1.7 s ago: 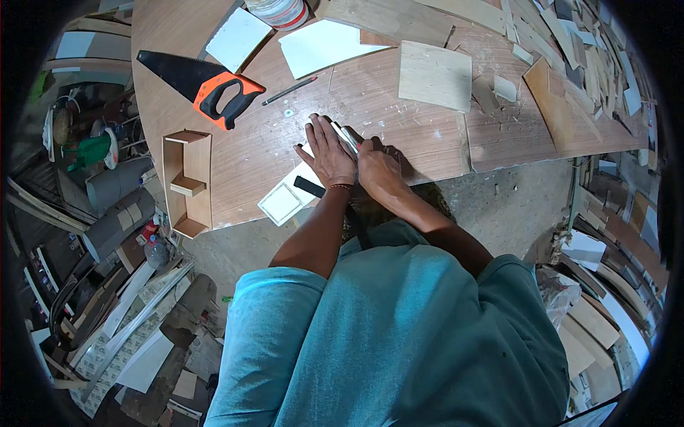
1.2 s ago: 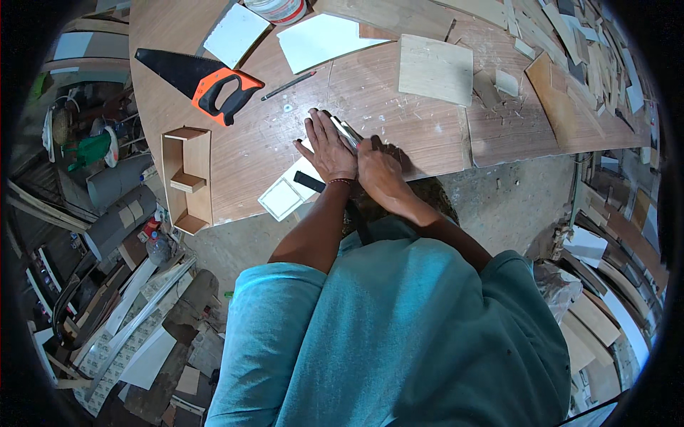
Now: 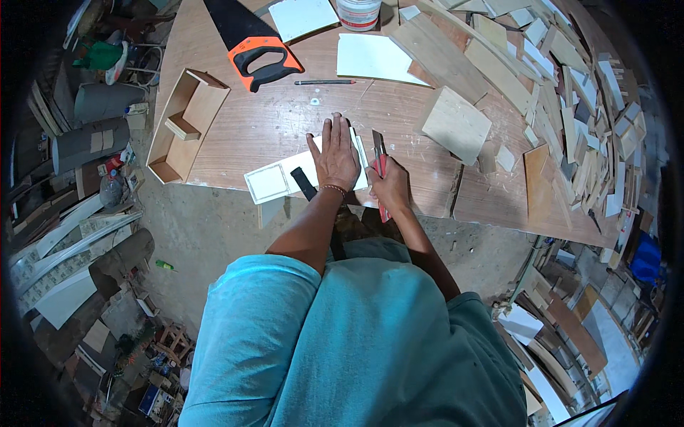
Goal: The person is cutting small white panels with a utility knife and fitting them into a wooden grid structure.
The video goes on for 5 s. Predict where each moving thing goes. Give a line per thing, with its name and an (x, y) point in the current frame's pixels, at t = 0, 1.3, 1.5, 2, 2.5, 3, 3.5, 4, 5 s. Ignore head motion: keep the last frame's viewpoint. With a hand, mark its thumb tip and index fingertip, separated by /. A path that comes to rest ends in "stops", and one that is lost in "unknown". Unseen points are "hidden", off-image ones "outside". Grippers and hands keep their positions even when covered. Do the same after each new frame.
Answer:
long white grooved panel: (303, 173) (308, 164) (318, 155) (380, 147) (369, 252) (378, 274) (376, 268) (375, 267) (381, 267)
red utility knife: (382, 173) (390, 159) (394, 145) (437, 104) (450, 190) (446, 209) (444, 218) stops
small white rectangular panel: (344, 149) (309, 116) (309, 107) stops
left hand: (348, 145)/(340, 118) (358, 171)/(350, 124) (369, 154)/(351, 108) (393, 115)/(357, 88) (381, 201)/(373, 193) (398, 235)/(389, 218) (391, 228)/(380, 212) (388, 230)/(377, 215) (397, 230)/(386, 214)
right hand: (368, 169)/(373, 169) (377, 149)/(382, 151) (377, 136)/(384, 135) (417, 105)/(421, 92) (443, 190)/(435, 181) (442, 215)/(447, 204) (428, 228)/(441, 211) stops

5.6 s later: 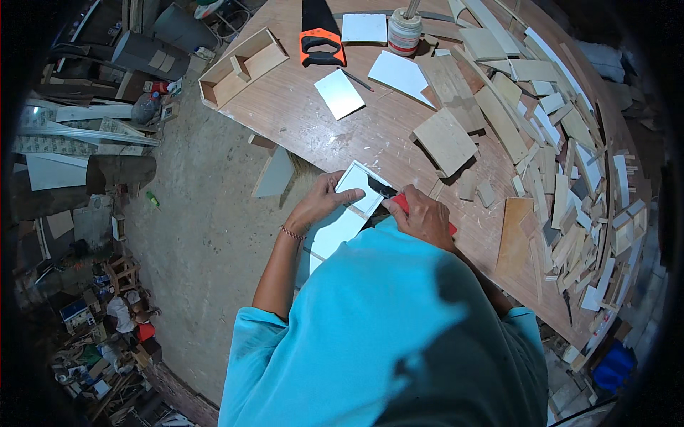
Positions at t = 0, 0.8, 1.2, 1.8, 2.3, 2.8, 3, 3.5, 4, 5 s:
red utility knife: (406, 203) (401, 199) (402, 200) (403, 199) (401, 198) (397, 197) (397, 195) (399, 198) (406, 183) (395, 197)
right hand: (386, 203)/(406, 199) (383, 199)/(402, 200) (383, 200)/(403, 198) (385, 198)/(404, 199) (382, 198)/(402, 198) (376, 195)/(398, 194) (376, 194)/(398, 193) (385, 198)/(400, 190) (390, 180)/(407, 176) (383, 194)/(397, 190)

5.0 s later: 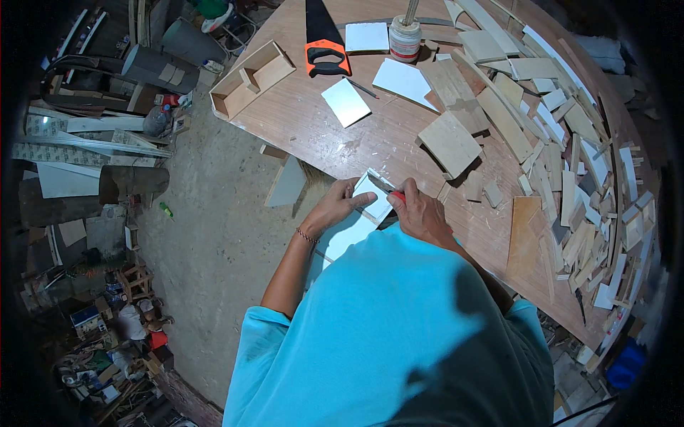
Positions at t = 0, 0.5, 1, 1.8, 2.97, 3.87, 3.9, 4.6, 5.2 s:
left hand: (381, 195)/(377, 191) (373, 191)/(366, 187) (373, 190)/(367, 185) (374, 189)/(364, 195) (380, 191)/(376, 192) (376, 194)/(371, 195) (376, 195)/(371, 195) (369, 191)/(368, 188) (365, 187)/(366, 176)

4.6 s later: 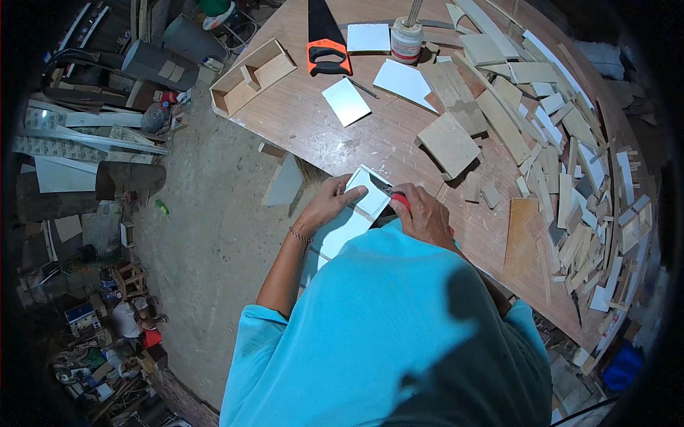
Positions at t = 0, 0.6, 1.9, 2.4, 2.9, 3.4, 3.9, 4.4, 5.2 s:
long white grooved panel: (340, 227) (340, 225) (341, 220) (342, 221) (343, 221) (343, 222) (346, 222) (348, 222) (337, 173)
red utility knife: (405, 202) (403, 198) (401, 197) (403, 198) (403, 198) (404, 199) (404, 197) (405, 188) (416, 177)
left hand: (368, 190)/(367, 186) (365, 185)/(366, 175) (368, 182)/(365, 171) (368, 180)/(366, 175) (371, 182)/(368, 177) (370, 187)/(369, 176) (374, 187)/(369, 178) (373, 187)/(369, 184) (374, 161)/(363, 152)
right hand: (393, 203)/(398, 190) (389, 202)/(395, 187) (386, 196)/(392, 187) (389, 197)/(395, 185) (388, 197)/(397, 186) (388, 200)/(396, 189) (386, 196)/(393, 185) (399, 185)/(407, 181) (408, 179)/(417, 175)

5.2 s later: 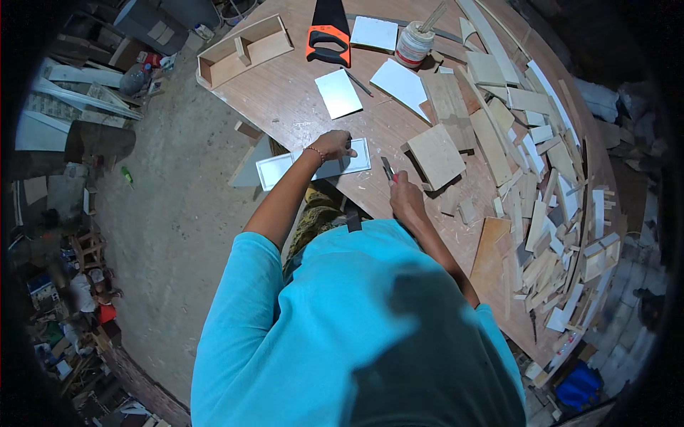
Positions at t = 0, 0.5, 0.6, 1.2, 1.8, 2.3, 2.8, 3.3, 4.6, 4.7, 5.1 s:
red utility knife: (397, 181) (388, 170) (398, 168) (384, 162) (381, 162) (380, 161) (381, 166) (380, 159) (388, 163) (388, 164) (383, 171)
left hand: (356, 158)/(345, 147) (358, 156)/(346, 143) (360, 152)/(349, 138) (361, 155)/(361, 142) stops
right hand: (389, 182)/(398, 180) (374, 163)/(379, 169) (384, 161)/(389, 166) (383, 162)/(389, 160) (379, 160)/(387, 160) (377, 156)/(384, 156) (381, 170)/(386, 168) (379, 160)/(386, 159) (387, 160)/(394, 162) (385, 161)/(392, 163) (385, 177)/(387, 172)

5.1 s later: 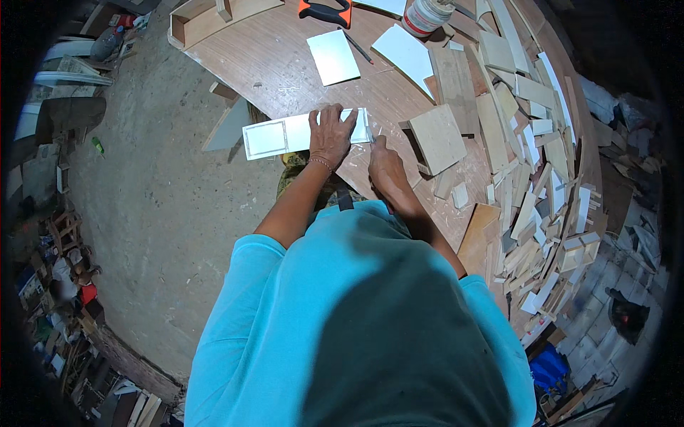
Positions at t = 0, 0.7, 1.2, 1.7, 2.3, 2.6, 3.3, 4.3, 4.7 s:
long white grooved panel: (306, 132) (306, 133) (306, 131) (305, 132) (305, 130) (306, 129) (305, 130) (306, 147) (315, 163)
red utility knife: (375, 145) (374, 148) (372, 149) (375, 158) (372, 149) (371, 139) (371, 153) (372, 151) (390, 168)
left hand: (347, 125)/(355, 111) (346, 126)/(355, 110) (347, 124)/(356, 109) (344, 127)/(354, 111) (348, 124)/(354, 109) (346, 125)/(355, 110) (345, 124)/(355, 110) (342, 147)/(329, 107) (341, 127)/(322, 128)
right hand: (377, 152)/(379, 147) (373, 148)/(374, 142) (374, 159)/(377, 144) (378, 164)/(379, 152) (374, 151)/(375, 139) (372, 149)/(375, 138) (373, 169)/(376, 147) (379, 168)/(377, 140) (382, 162)/(371, 138)

